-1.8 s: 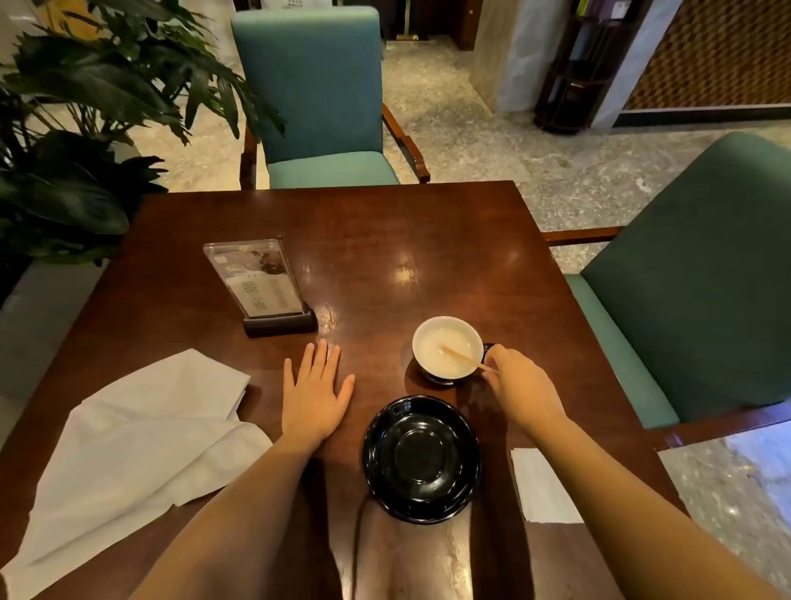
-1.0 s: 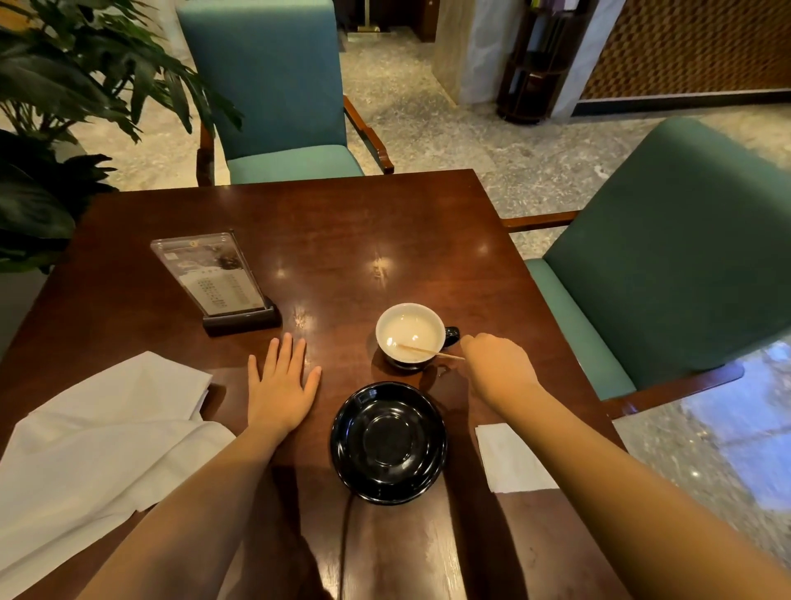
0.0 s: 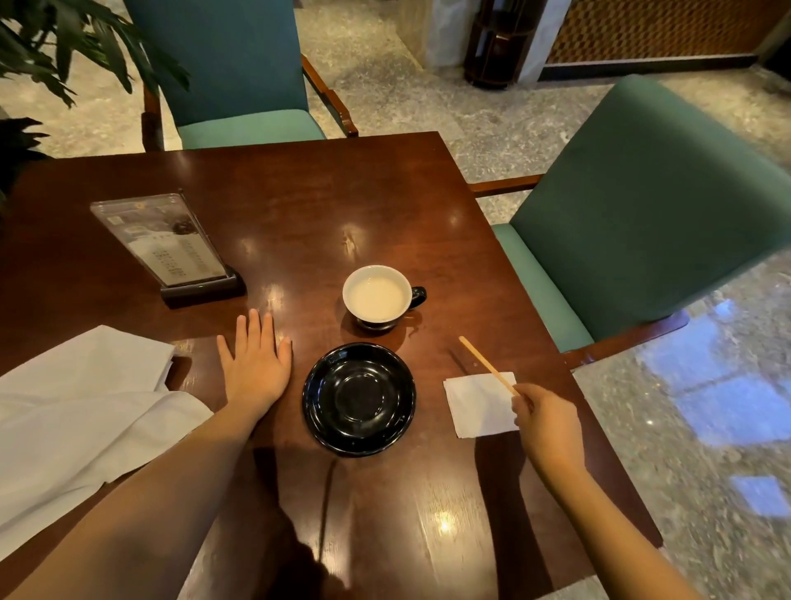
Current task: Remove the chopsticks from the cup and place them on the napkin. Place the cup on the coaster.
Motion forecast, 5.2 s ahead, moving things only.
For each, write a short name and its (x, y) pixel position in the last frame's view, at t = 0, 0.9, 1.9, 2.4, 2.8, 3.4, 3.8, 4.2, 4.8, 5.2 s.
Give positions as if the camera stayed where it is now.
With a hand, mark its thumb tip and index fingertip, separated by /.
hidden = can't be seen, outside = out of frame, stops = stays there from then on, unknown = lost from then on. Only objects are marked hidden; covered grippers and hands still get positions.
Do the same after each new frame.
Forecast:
wooden chopstick stirrer: (491, 369) (502, 438) (494, 440) stops
black cup with white interior: (377, 297) (377, 297) (377, 297) (377, 299) (369, 305) (353, 372) (350, 385) stops
left hand: (283, 337)/(264, 312) (284, 337)/(265, 313) (284, 337)/(263, 313) (285, 337)/(264, 312) (285, 336)/(264, 311) (285, 336)/(264, 311) (288, 336)/(265, 311) (288, 336)/(265, 311) (290, 338)/(266, 311) (240, 340)/(234, 326)
right hand: (517, 392)/(514, 388) (503, 467)/(505, 467) (415, 305)/(411, 289) (416, 308)/(411, 306) (408, 318)/(400, 308) (400, 376)/(385, 365) (397, 386)/(384, 375) (401, 390)/(391, 371) (403, 373)/(398, 356) (317, 317)/(355, 328)

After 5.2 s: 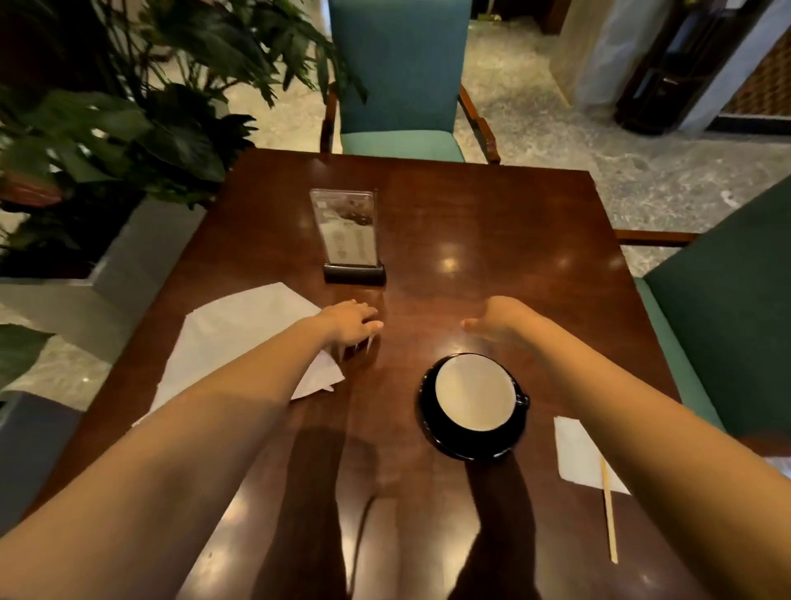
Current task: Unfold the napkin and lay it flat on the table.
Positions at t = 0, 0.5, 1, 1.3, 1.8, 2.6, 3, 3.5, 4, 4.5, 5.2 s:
white cloth napkin: (241, 340) (246, 353) (226, 354) (207, 357) (199, 250) (3, 196) (135, 364) (252, 384) (255, 377) (243, 386) (259, 410)
left hand: (381, 323)/(375, 310) (241, 384)/(234, 340) (241, 377)/(228, 373) (172, 289)/(185, 291) (71, 236)/(79, 245) outside outside (140, 274)/(150, 281) (224, 320)/(211, 295) (224, 331)/(210, 302) (174, 355)/(167, 331)
right hand: (457, 321)/(489, 341) (302, 383)/(315, 362) (266, 336)/(261, 338) (235, 239)/(229, 247) (259, 49)/(252, 64) outside (262, 104)/(274, 120) (331, 246)/(327, 259) (232, 314)/(244, 287) (221, 320)/(247, 295) (325, 330)/(342, 306)

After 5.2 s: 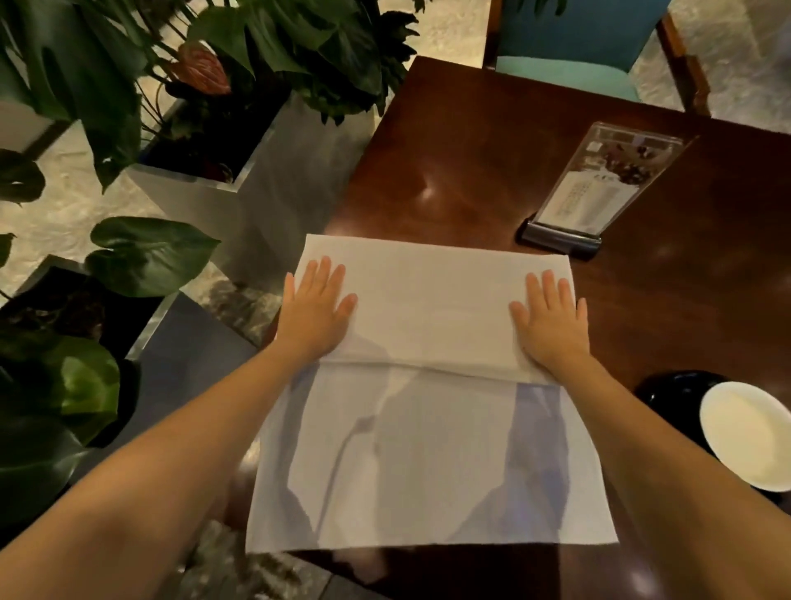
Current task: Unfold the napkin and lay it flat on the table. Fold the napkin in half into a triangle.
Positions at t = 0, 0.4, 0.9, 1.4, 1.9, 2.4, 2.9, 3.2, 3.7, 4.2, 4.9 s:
white cloth napkin: (433, 374) (435, 384) (438, 433) (436, 420) (436, 420) (443, 435) (407, 424) (383, 402) (364, 353) (368, 345) (410, 350)
left hand: (350, 293)/(338, 263) (400, 444)/(386, 397) (384, 517)/(375, 456) (408, 431)/(387, 380) (340, 460)/(324, 409) (496, 587)/(474, 506) (500, 459)/(490, 439) (351, 352)/(348, 378) (295, 279)/(303, 280) (311, 254)/(316, 253) (354, 241)/(355, 248)
right hand: (518, 301)/(535, 274) (435, 446)/(435, 405) (478, 574)/(486, 519) (443, 445)/(445, 392) (540, 458)/(542, 402) (596, 595)/(577, 582) (485, 430)/(476, 409) (388, 303)/(388, 301) (348, 244)/(341, 253) (343, 258)/(348, 257) (559, 326)/(572, 323)

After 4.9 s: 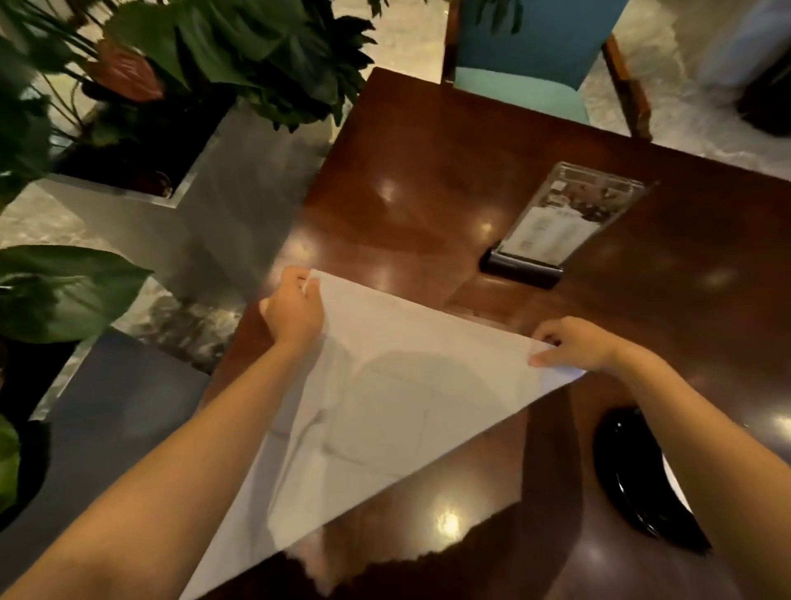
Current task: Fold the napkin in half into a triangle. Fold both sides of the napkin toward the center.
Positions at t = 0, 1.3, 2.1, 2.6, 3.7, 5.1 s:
white cloth napkin: (371, 396) (365, 405) (365, 405) (405, 389) (415, 369) (425, 389)
left hand: (307, 274)/(309, 280) (371, 417)/(360, 380) (279, 546)/(304, 495) (229, 504)/(238, 494) (325, 302)/(319, 304) (356, 391)/(352, 348)
right hand: (524, 360)/(536, 356) (380, 403)/(375, 368) (379, 407)/(376, 363) (376, 497)/(373, 467) (420, 464)/(432, 479) (380, 511)/(389, 449)

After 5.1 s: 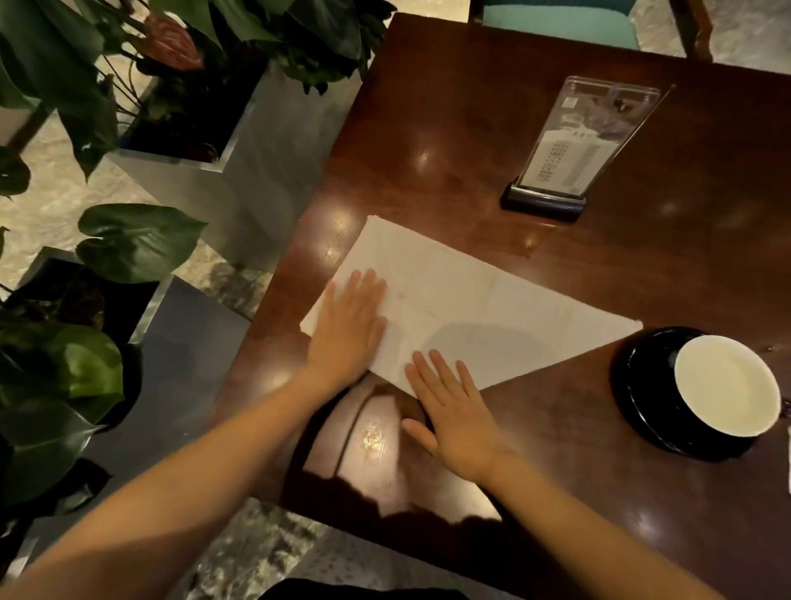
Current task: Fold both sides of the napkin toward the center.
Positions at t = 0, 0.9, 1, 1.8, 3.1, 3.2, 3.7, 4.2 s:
white cloth napkin: (445, 315) (427, 313) (428, 313) (414, 328) (397, 313) (396, 311) (399, 307) (373, 318)
left hand: (382, 317)/(379, 281) (398, 297)/(389, 258) (406, 329)/(394, 296) (375, 404)/(372, 398) (377, 400)/(374, 406) (378, 403)/(370, 406) (352, 404)/(351, 411) (344, 410)/(342, 420)
right hand: (404, 414)/(413, 369) (472, 386)/(471, 363) (462, 388)/(464, 366) (461, 401)/(459, 382) (510, 327)/(519, 335) (512, 316)/(517, 321) (487, 242)/(496, 241) (404, 219)/(420, 238)

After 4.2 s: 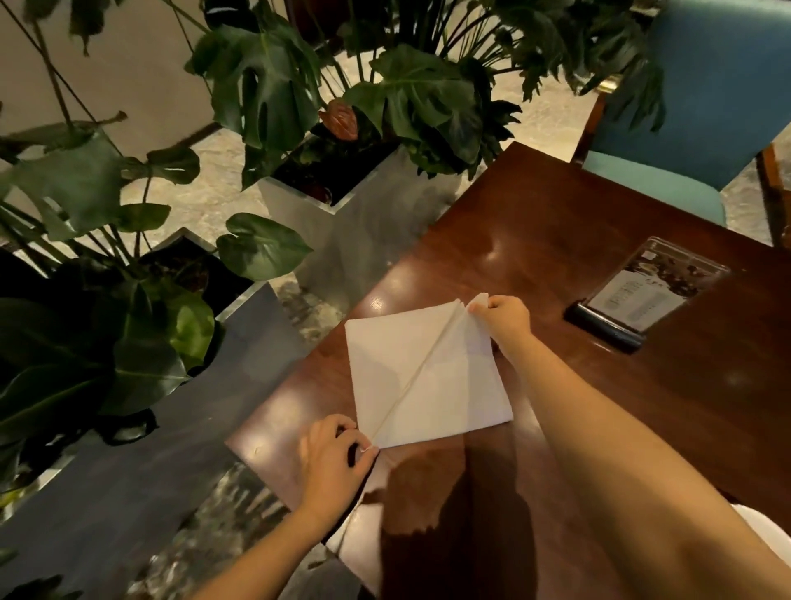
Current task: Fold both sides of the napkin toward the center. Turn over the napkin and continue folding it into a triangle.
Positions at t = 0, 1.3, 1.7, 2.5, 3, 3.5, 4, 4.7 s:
white cloth napkin: (424, 374) (419, 374) (419, 374) (419, 374) (419, 374) (440, 385) (439, 389) (447, 374)
left hand: (376, 444)/(370, 454) (381, 413)/(373, 387) (380, 428)/(369, 394) (379, 429)/(367, 396) (378, 425)/(364, 397) (431, 441)/(410, 411) (356, 360)/(354, 363) (362, 328)/(368, 308)
right hand: (480, 300)/(490, 320) (383, 398)/(374, 371) (412, 346)/(410, 316) (396, 414)/(400, 379) (501, 380)/(513, 349) (526, 399)/(524, 393) (527, 402)/(524, 406) (551, 366)/(559, 360)

